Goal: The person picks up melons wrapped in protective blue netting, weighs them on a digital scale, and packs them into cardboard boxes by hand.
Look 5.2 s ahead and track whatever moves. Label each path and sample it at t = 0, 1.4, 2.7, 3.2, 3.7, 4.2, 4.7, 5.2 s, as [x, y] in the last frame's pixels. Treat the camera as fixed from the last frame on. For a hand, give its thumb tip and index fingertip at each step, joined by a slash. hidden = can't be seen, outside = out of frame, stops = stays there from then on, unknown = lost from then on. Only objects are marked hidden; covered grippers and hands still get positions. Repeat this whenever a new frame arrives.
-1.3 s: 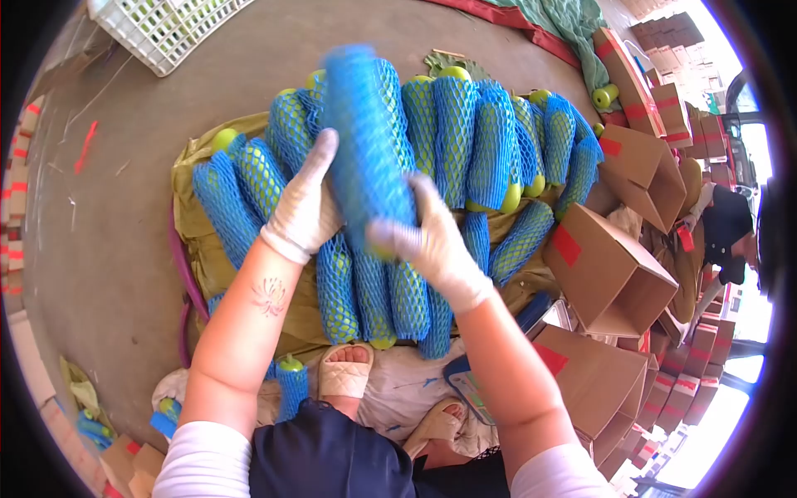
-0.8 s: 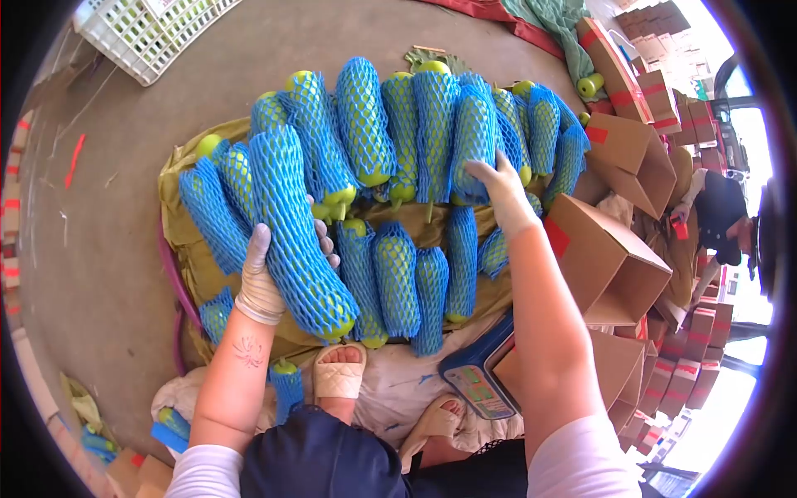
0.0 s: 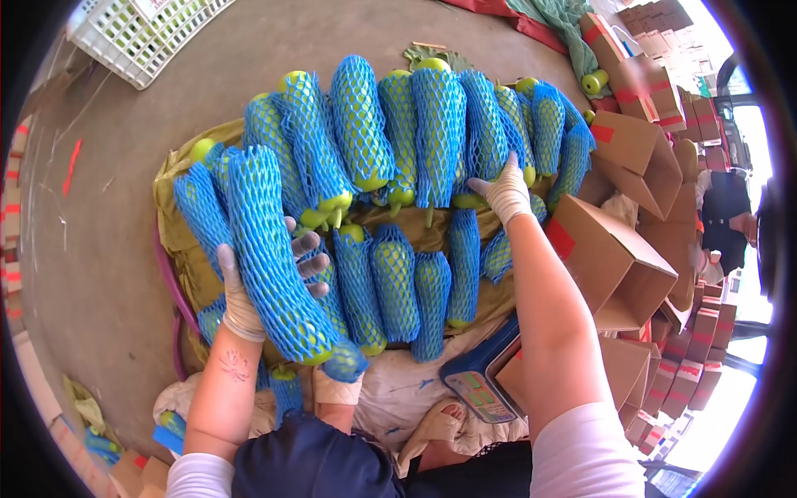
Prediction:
melon in blue netting: [484, 128] [560, 405] hidden hidden hidden hidden hidden hidden
melon in blue netting: [361, 122] [361, 122] [361, 122] [362, 126] [324, 140] [158, 297] [631, 485] [588, 402]
melon in blue netting: [502, 251] [502, 251] [502, 251] [517, 241] [578, 282] [628, 448] [559, 412] [569, 419]
right hand: [472, 183]/[515, 156] [558, 415]/[561, 395] [543, 257]/[558, 213] [502, 241]/[545, 244] [620, 274]/[578, 253] [625, 465]/[638, 426] [561, 432]/[566, 398] [601, 497]/[613, 480]

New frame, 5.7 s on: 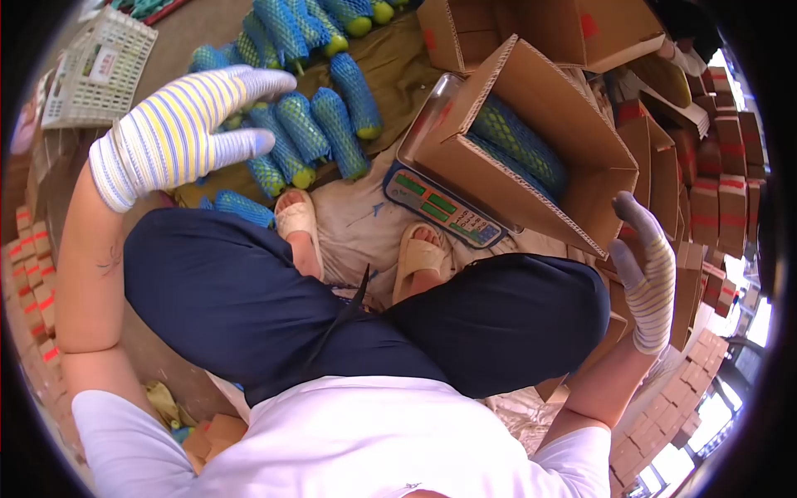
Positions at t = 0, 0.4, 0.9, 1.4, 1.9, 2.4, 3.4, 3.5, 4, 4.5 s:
melon in blue netting: [504, 162] [504, 162] [504, 162] [494, 175] [595, 131] [277, 129] [278, 142] stops
long melon in blue netting: [218, 72] [218, 72] [218, 72] [218, 72] [218, 72] [218, 72] [211, 82] [213, 81] [242, 43] [460, 51]
left hand: [256, 142]/[287, 83] [231, 185]/[252, 122] [241, 173]/[262, 111] [264, 148]/[279, 105] [204, 110]/[203, 85] [224, 100]/[213, 90] [185, 103]/[186, 91] [190, 100]/[190, 88] [179, 107]/[184, 97] [207, 145]/[189, 137]
right hand: [620, 245]/[630, 198] [561, 244]/[562, 206] [559, 181]/[561, 157] [529, 214]/[534, 186] [680, 191]/[648, 159] [265, 148]/[297, 125] [279, 58]/[304, 32] [254, 67]/[265, 43] [222, 39]/[245, 45] [478, 65]/[533, 54]

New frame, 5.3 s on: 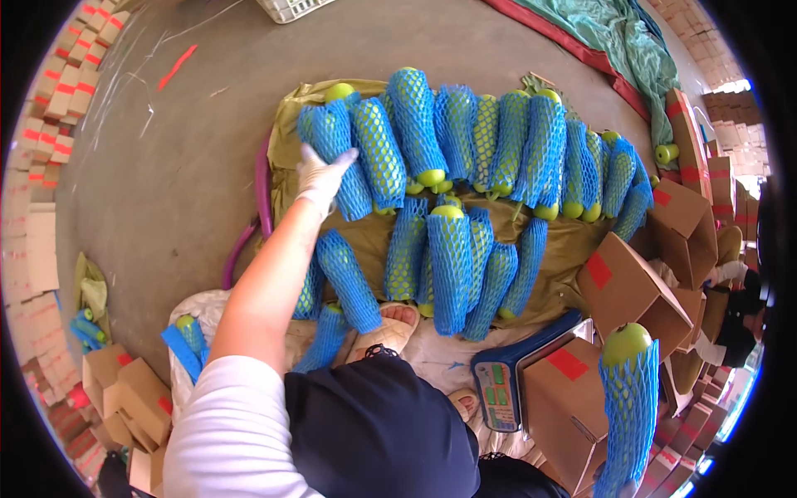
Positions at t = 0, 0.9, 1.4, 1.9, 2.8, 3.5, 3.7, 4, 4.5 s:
long melon in blue netting: [628, 408] [612, 406] [591, 404] [579, 392] [564, 373] [553, 361] [555, 358] [554, 353] [613, 464]
melon in blue netting: [417, 124] [417, 124] [417, 124] [414, 118] [382, 138] [382, 138] [382, 138] [382, 138] hidden
melon in blue netting: [334, 159] [299, 176] [299, 176] [299, 176] [299, 176] hidden hidden hidden hidden
melon in blue netting: [379, 152] [378, 149] [329, 160] [325, 169] stops
melon in blue netting: [486, 141] [486, 141] [486, 141] [486, 141] [486, 141] [472, 144] [474, 144] [482, 153] [492, 185]
left hand: [355, 155]/[307, 144] [399, 155]/[342, 131] [319, 170]/[308, 149] [438, 138]/[392, 102] [526, 168]/[502, 142] [498, 119]/[499, 106] [501, 123]/[496, 101] [511, 134]/[494, 103] [509, 188]/[510, 112]
right hand: [638, 437]/[642, 389] [621, 457]/[629, 412] [606, 472]/[617, 433] [607, 450]/[608, 423] [606, 439]/[592, 407] [611, 417]/[577, 398] [612, 416]/[579, 400] [601, 418]/[583, 389] outside

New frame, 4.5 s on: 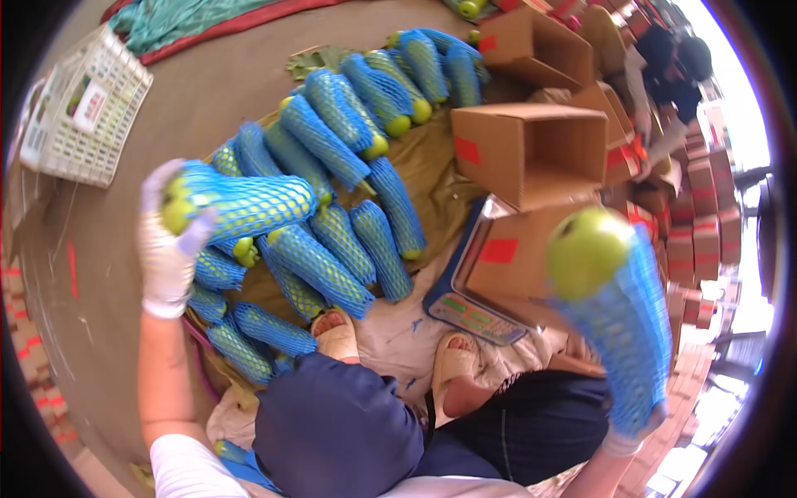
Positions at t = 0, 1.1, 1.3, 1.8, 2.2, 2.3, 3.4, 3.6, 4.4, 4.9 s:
long melon in blue netting: [616, 311] [675, 376] [658, 405] [510, 361] [511, 392] [506, 415] [528, 321] [527, 326] [699, 291] [586, 307]
melon in blue netting: [239, 203] [572, 294] [572, 294] [572, 294] hidden hidden hidden hidden hidden hidden
cardboard box with red tape: [548, 274] [548, 274] [548, 274] [568, 271] [586, 278] [610, 288] hidden hidden hidden hidden
cardboard box with red tape: [529, 152] [529, 152] [529, 152] [529, 152] [529, 152] [529, 152] [584, 117] [631, 207] [563, 261] [563, 261]
left hand: [213, 212]/[181, 165] [685, 372]/[677, 352] [674, 410]/[669, 365] [528, 350]/[507, 217] [521, 382]/[525, 256] [515, 434]/[525, 278] [605, 264]/[506, 213] [593, 269]/[514, 217] unknown
right hand: [666, 404]/[642, 354] [678, 424]/[677, 370] [648, 461]/[668, 385] [592, 348]/[602, 330] [641, 328]/[646, 313] [660, 323]/[664, 309] [608, 189]/[608, 181] [637, 288]/[644, 282] [687, 360]/[689, 280] [548, 298]/[540, 272]

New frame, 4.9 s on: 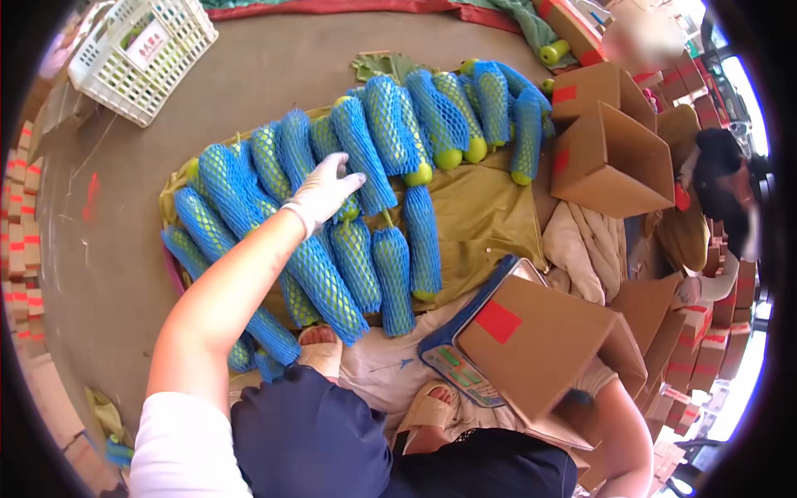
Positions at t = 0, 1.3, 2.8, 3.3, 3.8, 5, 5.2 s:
long-stemmed melon in blue netting: [362, 153] [295, 171] hidden outside [647, 394] [579, 382] [579, 382]
melon in blue netting: [395, 127] [380, 123] [76, 347] hidden [561, 378] [546, 388] [546, 388]
melon in blue netting: hidden [357, 134] [591, 366] [597, 370] [602, 374] stops
left hand: [363, 178]/[349, 157] [273, 148]/[310, 147] unknown
right hand: [544, 379]/[545, 350] [353, 144]/[400, 123] [610, 396]/[619, 366] unknown

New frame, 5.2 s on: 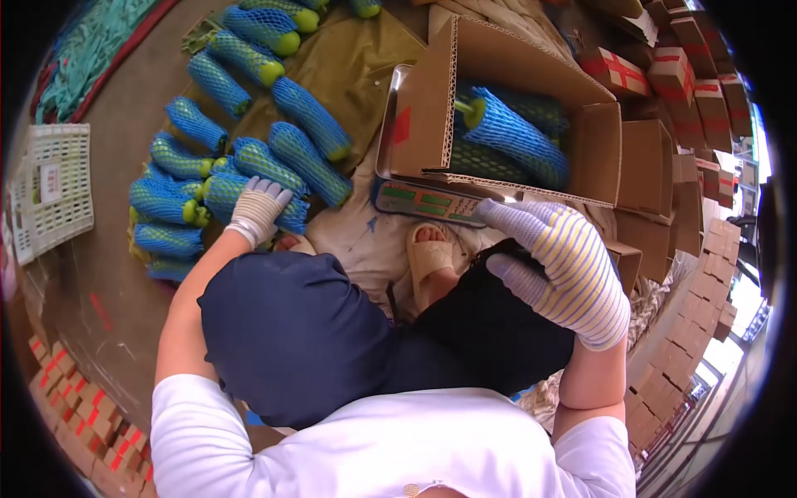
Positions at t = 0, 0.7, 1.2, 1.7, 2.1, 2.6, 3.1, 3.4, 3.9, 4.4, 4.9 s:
melon in blue netting: [255, 203] [230, 176] [245, 209] [259, 227] stops
short melon in blue netting: [269, 167] [269, 167] [269, 167] [277, 175] [277, 178] [248, 115] [536, 107] [536, 107] [536, 107] [536, 107] hidden
cardboard box with red tape: [508, 115] [508, 115] [508, 115] [508, 115] [508, 115] [508, 115] [508, 115] [508, 115] [508, 115] [520, 123] [555, 106]
left hand: [273, 224]/[286, 195] [226, 212]/[213, 163] [262, 242]/[263, 207] [249, 179]/[257, 142] [246, 178]/[260, 151] [204, 178]/[189, 95] [545, 94]/[574, 51] [320, 212]/[306, 132] [329, 226]/[322, 151] [342, 222]/[339, 155] [308, 187]/[301, 139]
right hand: [498, 261]/[492, 209] [485, 286]/[480, 238] [462, 257]/[448, 211] [451, 240]/[439, 195] [451, 249]/[440, 200] [487, 323]/[488, 288] [519, 351]/[516, 318] [678, 257]/[678, 209] [584, 151]/[583, 108] [557, 190]/[555, 153] [637, 120]/[632, 103]

